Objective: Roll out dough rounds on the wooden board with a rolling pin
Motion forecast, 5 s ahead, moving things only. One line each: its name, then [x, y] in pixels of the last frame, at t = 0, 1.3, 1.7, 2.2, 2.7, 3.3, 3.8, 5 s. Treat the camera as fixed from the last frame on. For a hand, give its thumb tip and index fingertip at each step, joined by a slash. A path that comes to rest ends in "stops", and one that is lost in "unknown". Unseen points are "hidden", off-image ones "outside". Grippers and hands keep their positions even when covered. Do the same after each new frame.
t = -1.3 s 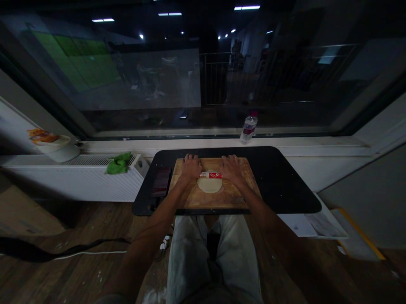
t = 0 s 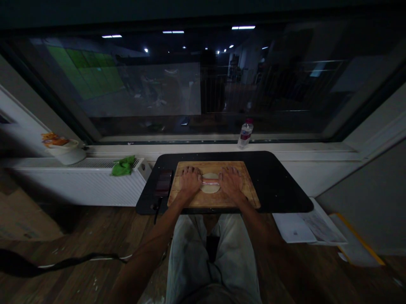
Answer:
thin rolling pin with red and white label: [211, 182] [210, 176] [210, 174] [210, 177] [211, 181] [210, 183] [211, 185] [223, 168]
left hand: [198, 174]/[198, 173] [198, 162]/[198, 158] [197, 160]/[198, 156] [198, 165]/[197, 163] [199, 173]/[198, 172] [198, 179]/[198, 174] [199, 181]/[199, 175] [213, 192]/[215, 172]
right hand: [221, 172]/[222, 168] [221, 159]/[221, 160] [221, 157]/[221, 158] [220, 164]/[220, 162] [221, 174]/[221, 168] [221, 178]/[221, 173] [222, 182]/[221, 175] [232, 175]/[230, 170]

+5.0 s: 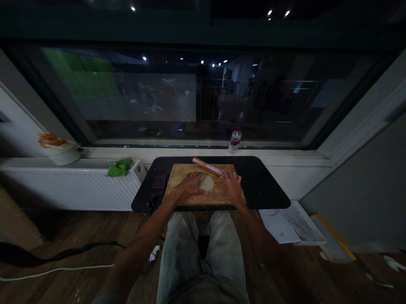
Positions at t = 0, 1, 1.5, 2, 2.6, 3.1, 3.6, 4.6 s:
thin rolling pin with red and white label: [215, 170] [206, 178] [206, 178] [206, 176] [206, 178] [206, 181] [206, 183] [206, 188]
left hand: [205, 192]/[207, 174] [192, 174]/[194, 171] [192, 173]/[196, 170] [196, 167]/[195, 165] [193, 167]/[193, 166] [194, 173]/[195, 170] [193, 177]/[194, 175] [193, 183]/[193, 176]
right hand: [223, 176]/[221, 172] [216, 178]/[211, 175] [216, 172]/[212, 167] [217, 163]/[218, 162] [217, 168]/[217, 162] [217, 174]/[215, 164] [217, 177]/[217, 172] [218, 183]/[219, 177]

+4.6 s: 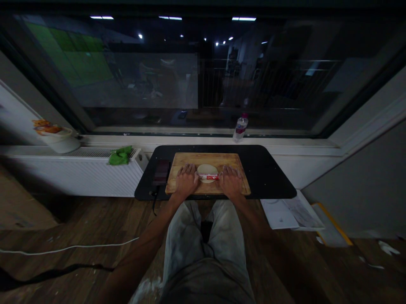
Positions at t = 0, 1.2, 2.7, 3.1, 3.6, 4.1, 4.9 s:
left hand: [195, 172]/[196, 166] [196, 165]/[197, 159] [196, 163]/[196, 161] [196, 167]/[197, 165] [196, 172]/[196, 166] [196, 175]/[197, 166] [196, 177]/[197, 169]
right hand: [222, 172]/[222, 166] [220, 166]/[222, 157] [219, 164]/[219, 157] [219, 167]/[220, 163] [220, 172]/[222, 165] [220, 175]/[223, 166] [220, 178]/[223, 167]

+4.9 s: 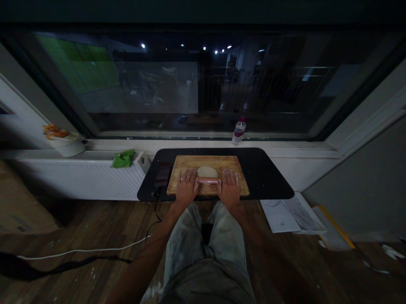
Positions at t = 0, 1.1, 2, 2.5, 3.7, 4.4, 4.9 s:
thin rolling pin with red and white label: [208, 182] [208, 173] [208, 172] [207, 173] [209, 178] [210, 174] [209, 172]
left hand: [197, 179]/[197, 171] [197, 165]/[197, 164] [197, 162]/[197, 160] [197, 165]/[197, 164] [198, 168]/[198, 167] [199, 166]/[200, 162] [199, 164]/[199, 162]
right hand: [220, 180]/[223, 170] [217, 166]/[218, 160] [217, 165]/[216, 154] [217, 167]/[218, 159] [211, 182]/[220, 172] [216, 169]/[218, 163] [214, 162]/[216, 158]

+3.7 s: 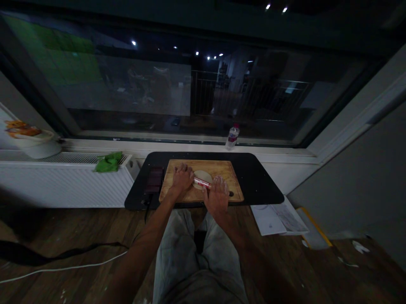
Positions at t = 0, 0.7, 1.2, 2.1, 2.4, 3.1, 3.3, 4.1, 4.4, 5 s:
thin rolling pin with red and white label: [202, 182] [204, 179] [203, 176] [202, 183] [201, 184] [200, 184] [200, 185] [209, 167] stops
left hand: [191, 173]/[191, 171] [193, 170]/[193, 166] [193, 169]/[192, 166] [191, 178]/[191, 173] [190, 179]/[190, 173] [189, 182]/[190, 174] [189, 184]/[190, 175] [200, 182]/[190, 169] [211, 182]/[196, 168] [206, 188]/[204, 169]
right hand: [206, 187]/[214, 176] [210, 173]/[211, 168] [208, 166]/[209, 162] [211, 182]/[211, 173] [210, 185]/[211, 174] [208, 188]/[210, 176] [208, 189]/[209, 178] [218, 175]/[217, 168] stops

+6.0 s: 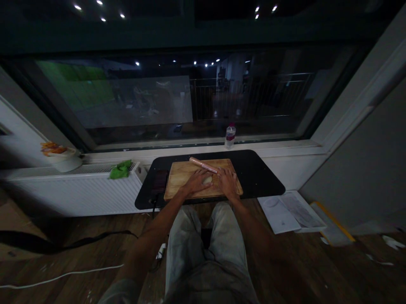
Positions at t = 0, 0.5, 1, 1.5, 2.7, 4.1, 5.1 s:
left hand: [212, 183]/[213, 173] [211, 182]/[213, 177] [210, 182]/[213, 179] [211, 183]/[214, 175] [200, 187]/[200, 169] [198, 184]/[195, 169] [199, 185]/[198, 172]

